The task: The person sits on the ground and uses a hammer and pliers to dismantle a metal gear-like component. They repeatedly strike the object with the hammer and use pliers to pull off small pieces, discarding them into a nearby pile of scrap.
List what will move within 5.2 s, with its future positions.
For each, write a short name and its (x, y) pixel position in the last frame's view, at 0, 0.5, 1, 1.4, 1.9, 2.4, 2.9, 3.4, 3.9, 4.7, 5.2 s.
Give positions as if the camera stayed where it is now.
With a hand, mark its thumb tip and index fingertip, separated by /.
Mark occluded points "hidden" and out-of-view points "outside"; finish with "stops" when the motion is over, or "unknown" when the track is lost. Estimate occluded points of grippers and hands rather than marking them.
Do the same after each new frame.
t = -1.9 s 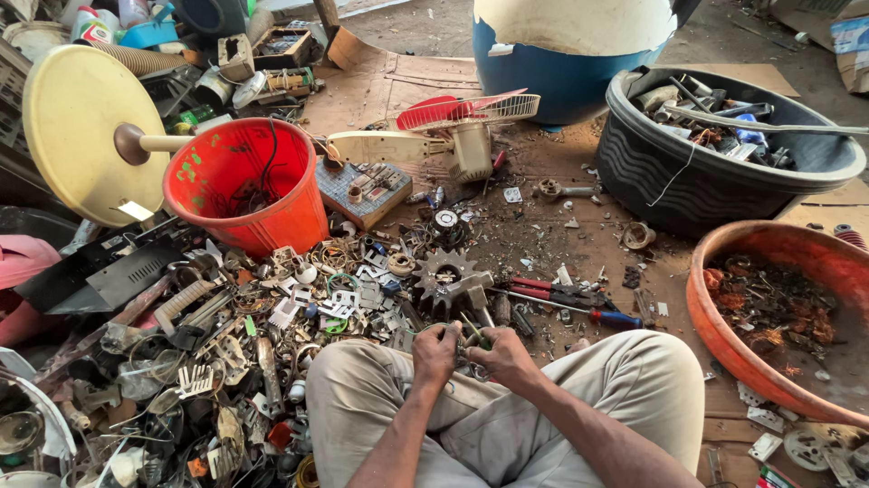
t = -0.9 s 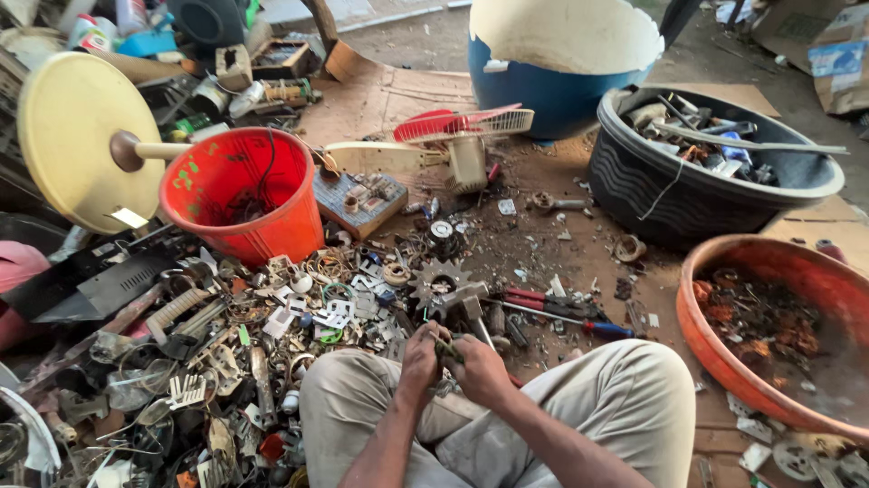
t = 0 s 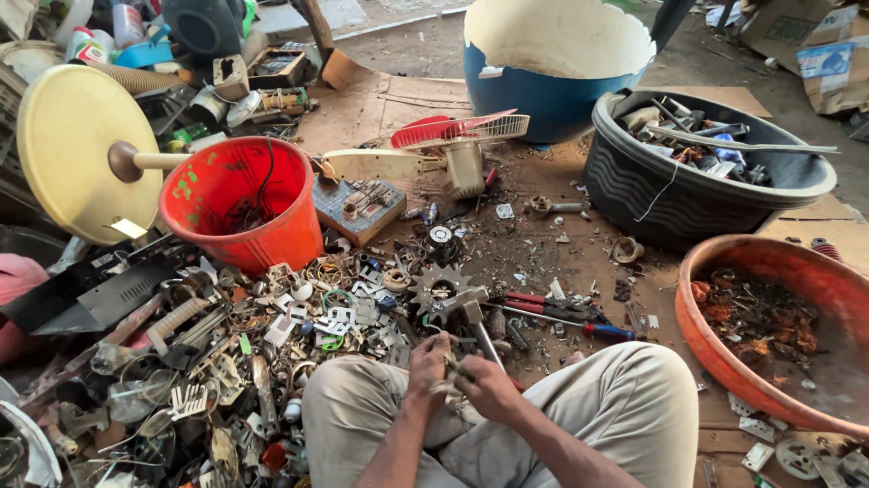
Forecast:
green-handled pliers: (462, 370) (484, 346) (589, 282) (450, 363) (450, 365) (450, 365) (449, 402) (524, 328) (455, 355) (505, 337) (539, 324)
small metal component with wires: (447, 361) (463, 351) (441, 367) (433, 358) (436, 360) (436, 358) (417, 377) (417, 354) (425, 349) (477, 327) (511, 312)
left hand: (444, 333)/(455, 341) (453, 330)/(458, 326) (431, 341)/(445, 354) (409, 331)/(425, 336) (416, 332)/(424, 335) (418, 332)/(423, 338) (369, 324)/(394, 335) (375, 326)/(399, 330) (379, 329)/(417, 330) (652, 211)/(691, 229) (510, 312)/(502, 309)
right hand: (452, 378)/(462, 379) (481, 332)/(475, 342) (563, 295)/(558, 299) (443, 372)/(447, 363) (448, 367)/(454, 366) (454, 372)/(456, 372) (435, 410)/(438, 414) (503, 328)/(501, 323) (444, 361)/(447, 354) (519, 324)/(518, 328) (517, 325)/(520, 322)

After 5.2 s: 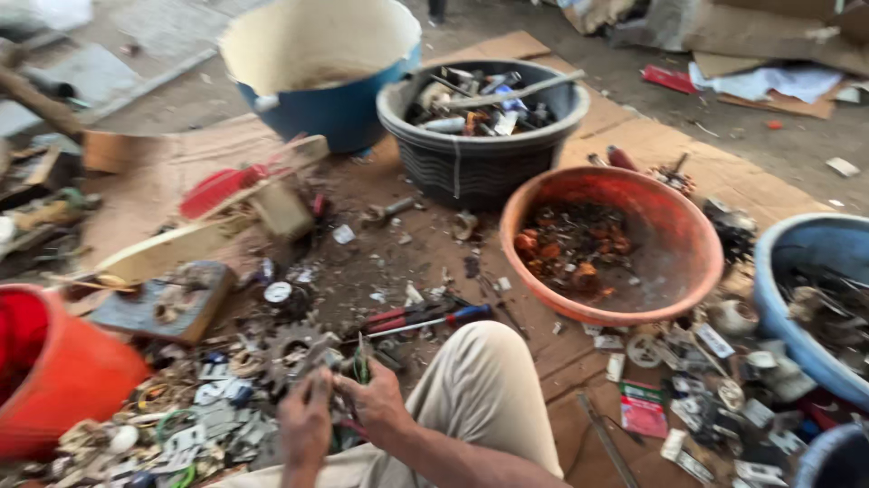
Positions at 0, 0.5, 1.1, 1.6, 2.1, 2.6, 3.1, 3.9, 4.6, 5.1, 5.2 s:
green-handled pliers: (361, 366) (322, 411) (371, 397) (299, 373) (301, 398) (303, 416) (316, 412) (313, 443) (305, 460) stops
small metal component with wires: (330, 369) (298, 433) (258, 478) (245, 477) (247, 468) (278, 461) (296, 454) (296, 457) (287, 470) stops
left hand: (325, 371)/(326, 366) (277, 445)/(289, 428) (231, 483)/(239, 463) (223, 473)/(236, 458) (231, 467)/(241, 457) (245, 458)/(260, 443) (273, 449)/(299, 438) (278, 452)/(288, 439) (259, 452)/(272, 446) (262, 452)/(276, 446) (266, 453)/(279, 451)
right hand: (337, 381)/(342, 374) (317, 434)/(301, 426) (361, 381)/(349, 377) (279, 389)/(270, 379) (108, 373)/(104, 353) (301, 433)/(298, 415) (309, 428)/(311, 418) (306, 447)/(305, 444) (314, 469)/(299, 463) (316, 469)/(306, 465) (322, 463)/(310, 462)

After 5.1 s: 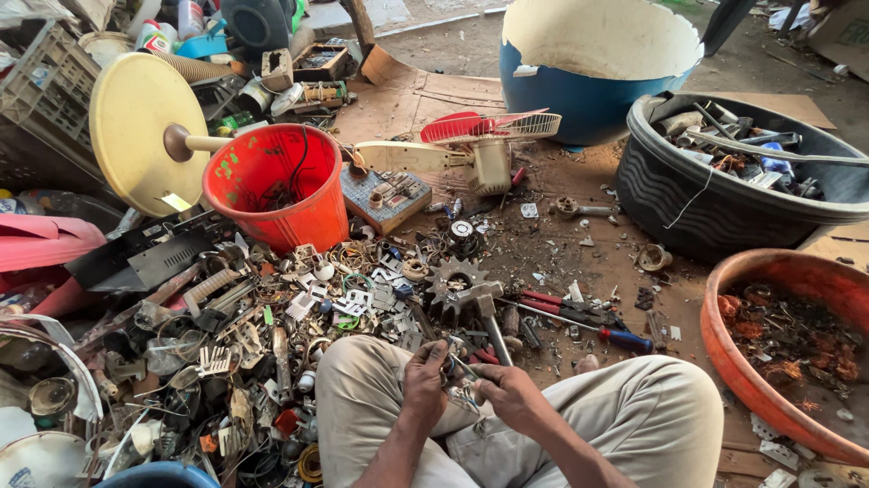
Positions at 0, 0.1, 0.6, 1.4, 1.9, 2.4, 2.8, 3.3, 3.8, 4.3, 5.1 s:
right hand: (477, 383)/(466, 374) (482, 381)/(469, 374) (466, 382)/(456, 373) (470, 379)/(459, 374) (467, 381)/(455, 373) (469, 378)/(457, 370) (458, 383)/(448, 375) (466, 382)/(466, 353) (462, 356)/(463, 359) (457, 357)/(455, 365) (457, 359)/(456, 361)

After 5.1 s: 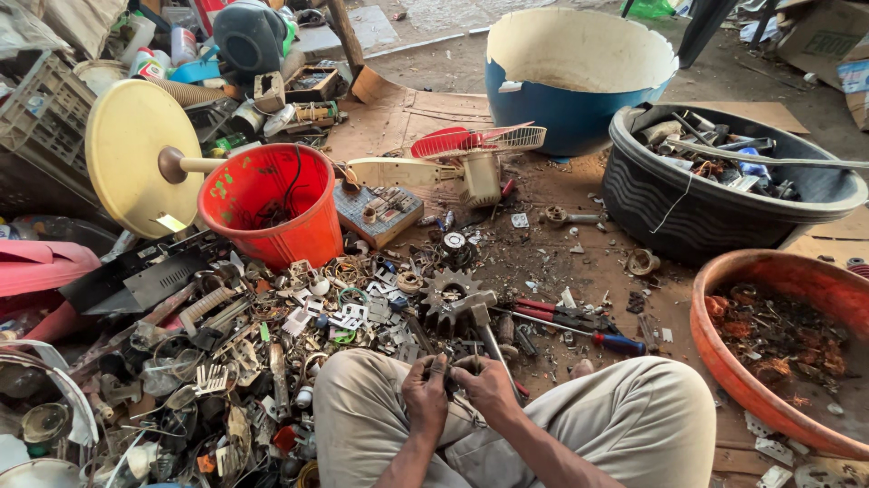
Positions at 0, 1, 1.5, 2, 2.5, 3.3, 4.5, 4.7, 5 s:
green-handled pliers: (460, 373) (461, 372) (460, 370) (456, 375) (469, 378) (525, 359) (533, 375) (499, 386) (494, 411)
small metal component with wires: (447, 377) (447, 376) (447, 374) (441, 367) (442, 365) (457, 426) (463, 431) (462, 398) (455, 391)
left hand: (441, 358)/(445, 360) (443, 358)/(447, 362) (441, 357)/(445, 359) (434, 359)/(432, 353) (420, 353)/(428, 350) (389, 350)/(432, 346) (475, 411)/(468, 411) (454, 388)/(463, 392) (444, 372)/(453, 374)
right hand: (453, 369)/(452, 371) (454, 370)/(454, 369) (458, 371)/(458, 363) (445, 379)/(444, 383) (460, 381)/(458, 377) (526, 327)/(524, 334) (518, 379)/(517, 367) (494, 397)/(493, 383) (495, 414)/(485, 385)

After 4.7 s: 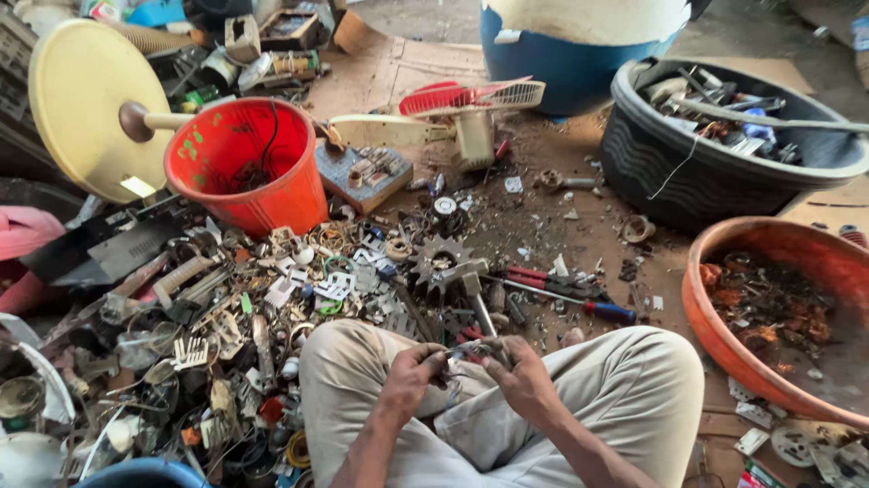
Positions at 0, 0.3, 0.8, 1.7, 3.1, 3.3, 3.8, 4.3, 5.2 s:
metal hammer with steel handle: (477, 300) (477, 300) (477, 300) (477, 300) (446, 250) (445, 265) (449, 265) (454, 259) (452, 269)
green-handled pliers: (489, 351) (482, 375) (472, 369) (498, 350) hidden hidden hidden hidden hidden
small metal component with wires: (451, 363) (443, 357) (440, 353) (473, 346) (430, 268) stops
left hand: (443, 352)/(452, 356) (432, 337)/(441, 338) (418, 330)/(424, 330) (470, 352)/(469, 355) (422, 272)/(424, 284) stops
right hand: (483, 363)/(482, 348) (484, 379)/(475, 350) (458, 383)/(467, 355) (487, 356)/(484, 334) (452, 268)/(456, 250) (452, 279)/(457, 265) (456, 278)/(460, 270) (457, 276)/(465, 268) (459, 285)/(468, 273)

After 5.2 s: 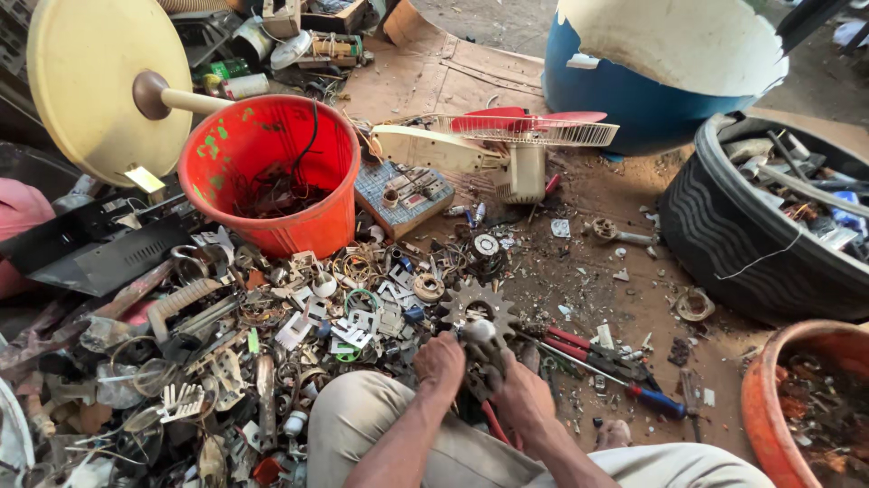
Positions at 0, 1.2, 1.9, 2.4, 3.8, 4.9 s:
metal hammer with steel handle: (489, 348) (499, 335) (542, 369) (516, 345) (515, 407) (515, 407)
small metal component with wires: (458, 338) (461, 337) (456, 338) (457, 336) (494, 394) hidden
left hand: (448, 340)/(454, 354) (453, 344)/(453, 352) (446, 348)/(447, 357) (447, 347)/(446, 356) (494, 397)/(492, 397) (486, 410)/(479, 405)
right hand: (495, 370)/(507, 355) (498, 365)/(509, 359) (517, 373)/(515, 360) (505, 369)/(513, 365) (509, 399)/(505, 396) (517, 355)/(515, 334)

